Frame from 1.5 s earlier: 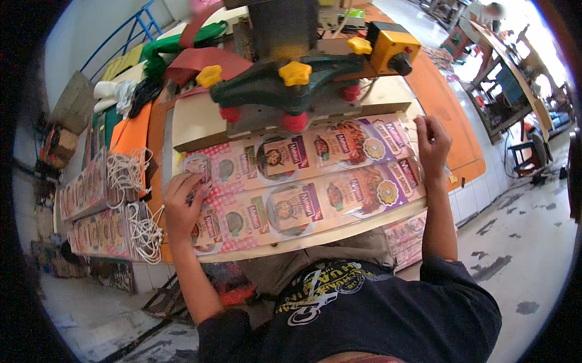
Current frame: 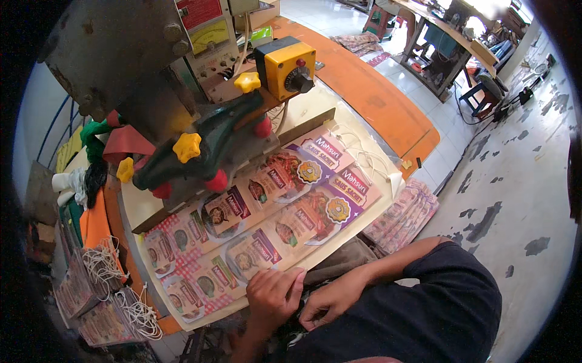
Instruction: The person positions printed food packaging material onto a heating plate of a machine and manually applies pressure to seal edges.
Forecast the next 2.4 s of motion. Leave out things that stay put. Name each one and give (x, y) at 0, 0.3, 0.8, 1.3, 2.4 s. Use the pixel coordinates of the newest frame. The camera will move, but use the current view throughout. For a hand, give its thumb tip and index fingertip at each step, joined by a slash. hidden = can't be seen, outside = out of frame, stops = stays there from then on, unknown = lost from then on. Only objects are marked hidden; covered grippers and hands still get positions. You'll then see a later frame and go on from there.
left hand: (302, 275)/(299, 269) (301, 271)/(299, 267) (314, 282)/(316, 272) (238, 281)/(235, 274) (181, 270)/(161, 254)
right hand: (320, 333)/(320, 328) (314, 334)/(314, 327) (318, 332)/(320, 329) (341, 291)/(325, 288) (342, 157)/(334, 141)

